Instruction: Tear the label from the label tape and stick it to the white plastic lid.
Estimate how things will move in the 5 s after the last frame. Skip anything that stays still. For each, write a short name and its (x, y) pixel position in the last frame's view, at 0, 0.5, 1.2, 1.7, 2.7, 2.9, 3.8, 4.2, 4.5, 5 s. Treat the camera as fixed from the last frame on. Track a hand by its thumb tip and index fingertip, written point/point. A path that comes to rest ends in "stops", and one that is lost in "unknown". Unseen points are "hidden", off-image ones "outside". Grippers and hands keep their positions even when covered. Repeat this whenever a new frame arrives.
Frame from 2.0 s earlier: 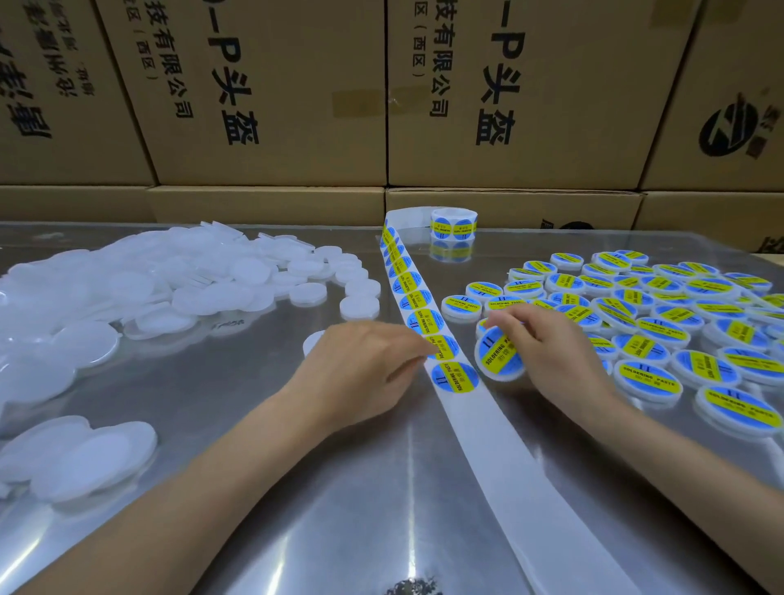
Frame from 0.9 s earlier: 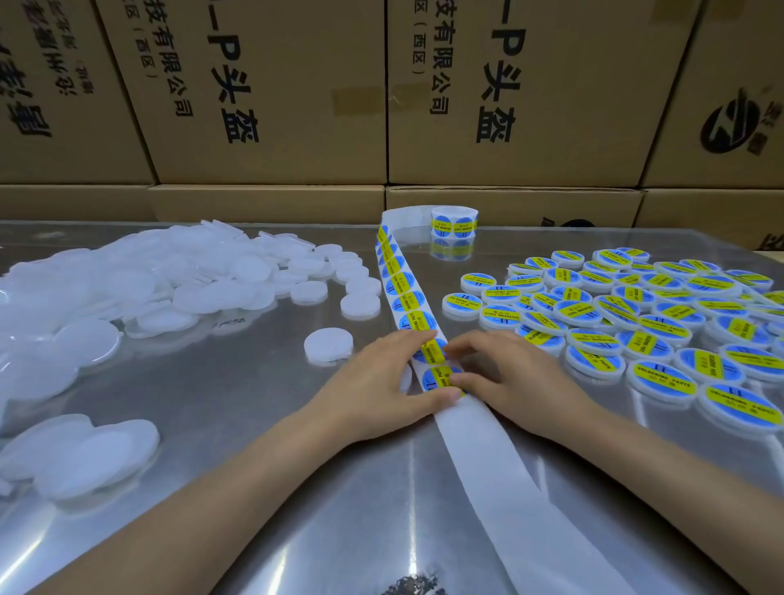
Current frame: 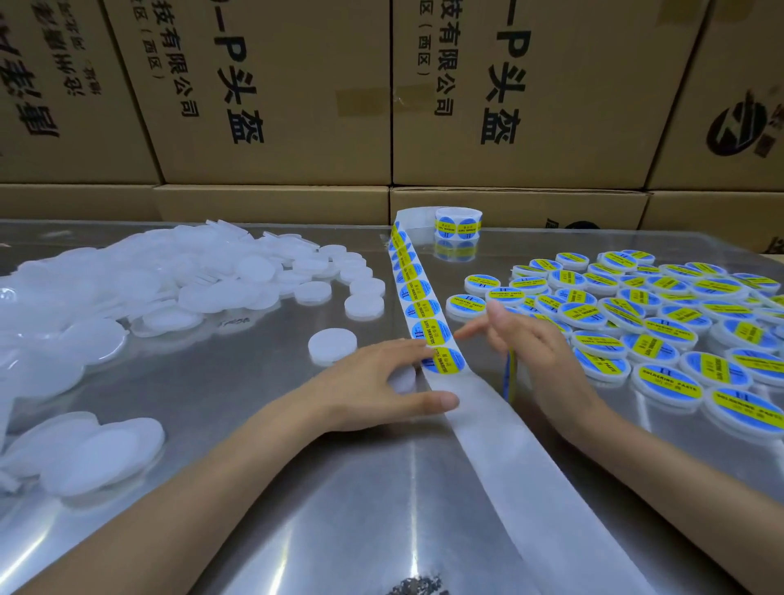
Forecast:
label tape strip with roll: (446, 366) (458, 393) (458, 393) (458, 393) (458, 393) (458, 393) (458, 393) (458, 393) (458, 393) (453, 368)
white plastic lid: (402, 378) (402, 347) (436, 350) (439, 351) (442, 342) (446, 350) (477, 348) (536, 292) (543, 321) (530, 323)
white plastic lid: (332, 346) (332, 346) (332, 346) (332, 346) (332, 346) (332, 346) (332, 346) (332, 346) (332, 346) (397, 357)
round blue-yellow label: (511, 374) (443, 350) (443, 349) (444, 350) (445, 341) (449, 350) (481, 350) (536, 291) (543, 318) (530, 321)
round blue-yellow label: (442, 361) (442, 361) (442, 361) (442, 361) (442, 361) (442, 361) (442, 361) (442, 361) (442, 361) (455, 372)
left hand: (460, 406)/(452, 347) (423, 376)/(421, 324) (461, 379)/(452, 289) (462, 378)/(453, 291) (467, 366)/(444, 280) (470, 377)/(455, 287) (463, 362)/(481, 333) (417, 343)/(429, 336) (404, 348)/(413, 341) (432, 366)/(425, 335)
right hand: (475, 300)/(458, 345) (459, 340)/(445, 347) (459, 336)/(441, 344) (459, 339)/(442, 343) (444, 343)/(454, 321) (447, 345)/(473, 281) (477, 308)/(473, 359) (533, 291)/(533, 313) (541, 321)/(551, 309) (463, 362)/(451, 353)

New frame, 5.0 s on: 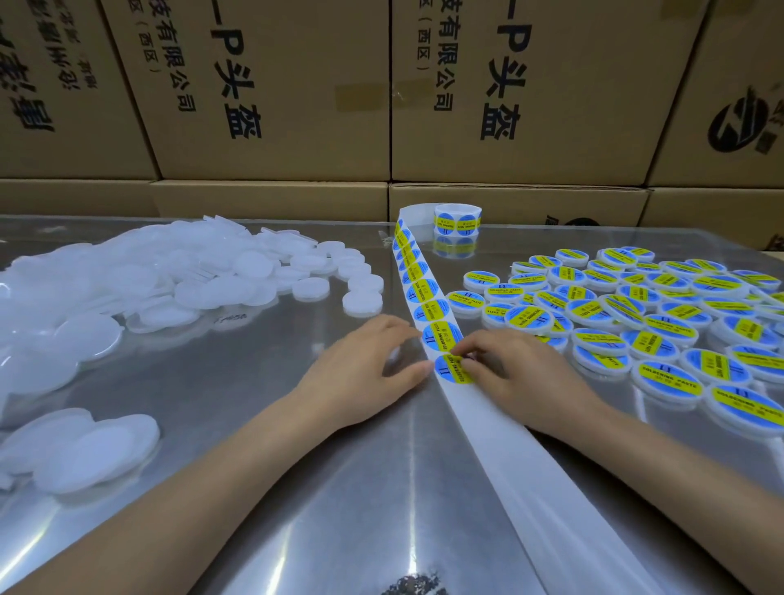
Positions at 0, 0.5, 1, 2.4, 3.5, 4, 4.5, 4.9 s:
label tape strip with roll: (452, 364) (442, 368) (452, 369) (476, 388) stops
white plastic lid: (394, 353) (386, 343) (378, 336) (442, 342) (440, 349) (469, 351) (481, 341) (512, 294)
round blue-yellow label: (453, 368) (448, 381) (474, 381) (446, 341) (441, 348) (468, 350) (485, 343) (512, 291)
left hand: (430, 362)/(423, 331) (456, 393)/(448, 348) (462, 386)/(458, 364) (464, 372)/(443, 311) (467, 372)/(441, 320) (478, 368)/(475, 300) (483, 356)/(491, 328) (406, 322)/(388, 318)
right hand: (462, 359)/(450, 350) (444, 373)/(433, 345) (461, 318)/(451, 351) (462, 330)/(444, 335) (443, 341)/(470, 261) (477, 301)/(477, 360) (480, 303)/(470, 345) (524, 287)/(520, 305)

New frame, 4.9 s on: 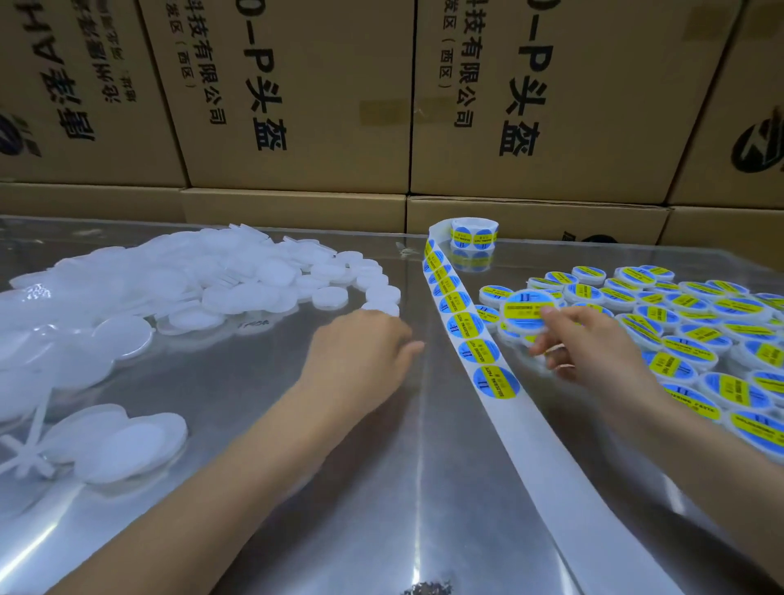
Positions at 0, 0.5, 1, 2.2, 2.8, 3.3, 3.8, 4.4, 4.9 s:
label tape strip with roll: (490, 372) (490, 372) (481, 357) (470, 364) (501, 394) stops
white plastic lid: (529, 312) (560, 320) stops
white plastic lid: (156, 437) (156, 437) (156, 437) (156, 437) (415, 350) (445, 334) (467, 342) (481, 348) (483, 351)
white plastic lid: (120, 451) (146, 439) (175, 425) (349, 369) stops
white plastic lid: (82, 432) (82, 432) (184, 388) (345, 387) stops
round blue-yellow label: (529, 309) (560, 318) stops
round blue-yellow label: (496, 383) (496, 383) (496, 383) (477, 376) (514, 357) (478, 346) (487, 342) (482, 347) (483, 351)
left hand: (424, 335)/(406, 329) (275, 396)/(241, 358) (322, 381)/(293, 359) (481, 397)/(466, 352) (438, 355)/(437, 337) (433, 323)/(433, 336) (443, 325)/(463, 336) (454, 330)/(478, 341) (476, 349)/(472, 347)
right hand: (541, 304)/(537, 322) (545, 332)/(541, 314) (479, 371)/(469, 361) (464, 385)/(461, 348) (519, 306)/(502, 348) (489, 338)/(476, 337) (502, 328)/(476, 323) (496, 331)/(474, 330) (490, 331)/(476, 330)

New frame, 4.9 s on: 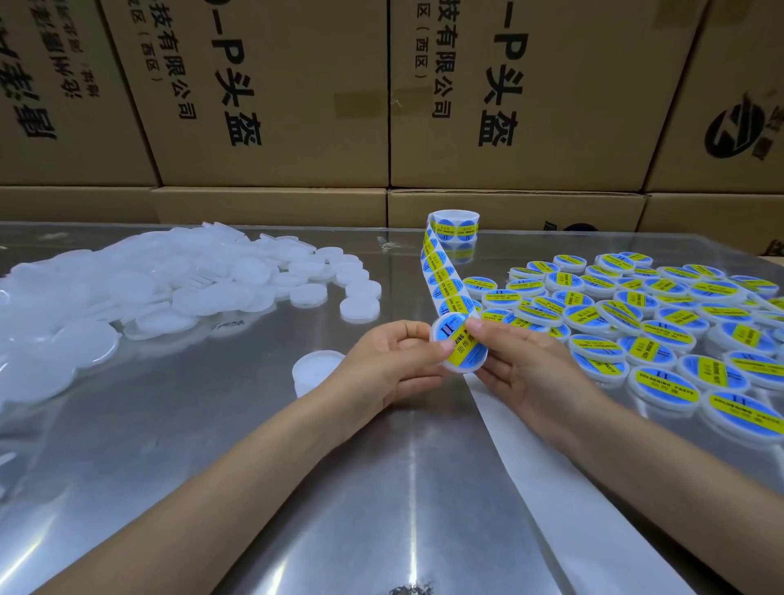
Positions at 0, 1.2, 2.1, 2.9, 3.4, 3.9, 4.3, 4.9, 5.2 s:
label tape strip with roll: (479, 386) (479, 386) (479, 386) (490, 375) (467, 373) (451, 373) (453, 370) (455, 374) (457, 368)
white plastic lid: (458, 342) (473, 338) (452, 357) (568, 303) stops
white plastic lid: (318, 367) (318, 367) (318, 367) (318, 367) (318, 367) (318, 367) (357, 358) (404, 346) (414, 376)
round blue-yellow label: (461, 342) (474, 338) (454, 357) (568, 300) stops
left hand: (454, 341)/(450, 339) (457, 320)/(474, 321) (473, 328)/(478, 337) (504, 420)/(501, 371) (508, 411)/(447, 420) (405, 358)/(376, 345) (382, 359)/(368, 341) (427, 315)/(436, 312) (434, 341)/(434, 346)
right hand: (468, 322)/(454, 322) (455, 307)/(454, 340) (457, 318)/(443, 366) (546, 295)/(540, 313) (482, 324)/(498, 329) (449, 396)/(441, 353) (454, 388)/(444, 348) (452, 378)/(442, 347) (453, 375)/(444, 356)

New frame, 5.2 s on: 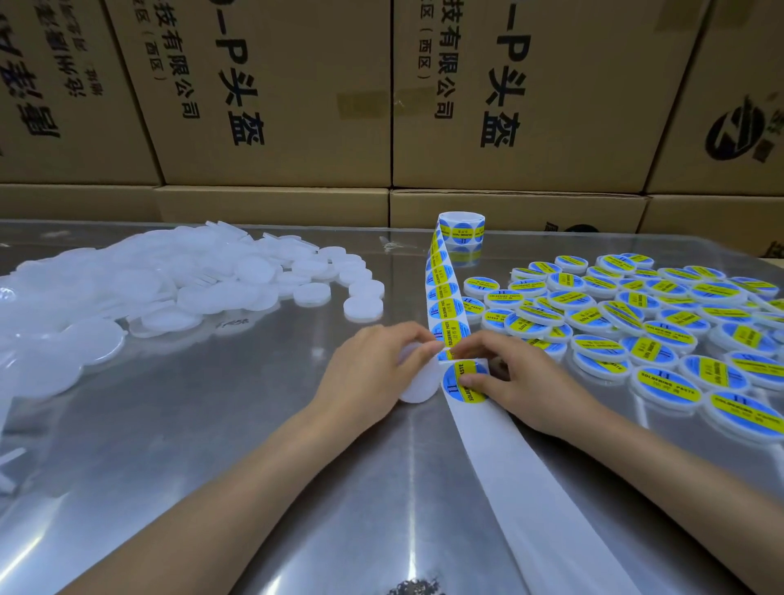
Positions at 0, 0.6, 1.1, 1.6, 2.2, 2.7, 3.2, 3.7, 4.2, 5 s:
label tape strip with roll: (462, 367) (460, 371) (462, 373) (494, 409) stops
white plastic lid: (419, 374) (427, 395) (427, 395) (415, 400) (444, 358) (448, 357) (448, 353) (463, 344) (491, 349) (528, 328)
round blue-yellow label: (467, 380) (464, 381) (475, 387) (459, 324) (453, 351) (452, 355) (451, 352) (466, 343) (495, 352) (526, 325)
left hand: (439, 340)/(438, 345) (476, 404)/(456, 369) (475, 425)/(454, 357) (440, 433)/(405, 373) (458, 391)/(443, 332) (467, 392)/(448, 329) (472, 381)/(447, 331) (484, 373)/(459, 314) (485, 365)/(489, 330) (500, 407)/(481, 406)
right hand: (457, 374)/(448, 355) (454, 373)/(450, 360) (462, 327)/(466, 361) (478, 325)/(471, 324) (466, 338)/(448, 338) (459, 343)/(447, 342) (449, 340)/(459, 342) (454, 337)/(468, 367) (494, 300)/(498, 363) (532, 315)/(519, 319)

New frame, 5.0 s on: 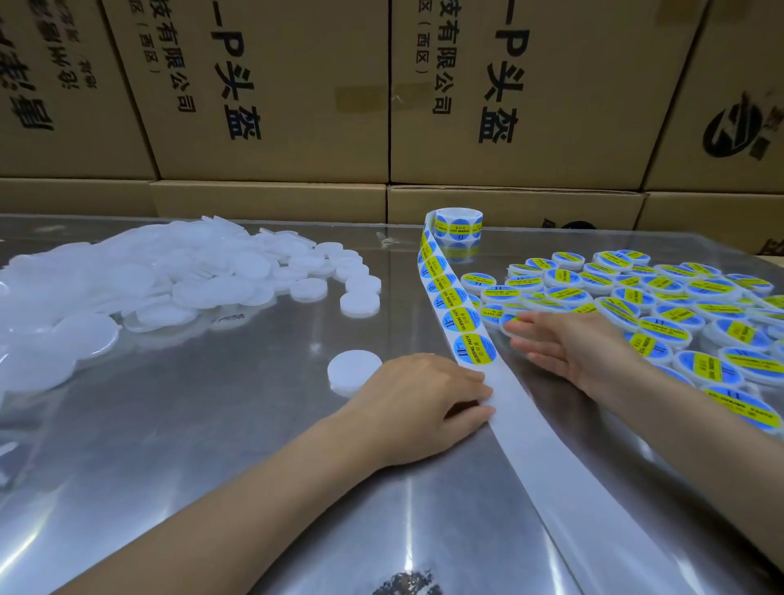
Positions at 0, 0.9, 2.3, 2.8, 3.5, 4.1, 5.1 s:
label tape strip with roll: (486, 373) (459, 370) (490, 386) stops
white plastic lid: (354, 372) (354, 372) (435, 351) (447, 342) (450, 345) (451, 341) (491, 305)
round blue-yellow label: (474, 350) (457, 363) (455, 327) (454, 337) (451, 344) (451, 340) (490, 302)
left hand: (495, 401)/(477, 400) (460, 371)/(452, 336) (454, 377)/(450, 312) (471, 369)/(455, 308) (480, 370)/(460, 307) (487, 365)/(454, 310) (439, 332)/(446, 325)
right hand: (528, 310)/(515, 314) (445, 375)/(440, 335) (461, 316)/(457, 316) (465, 324)/(446, 328) (459, 327)/(445, 330) (455, 335)/(471, 259) (497, 298)/(488, 319)

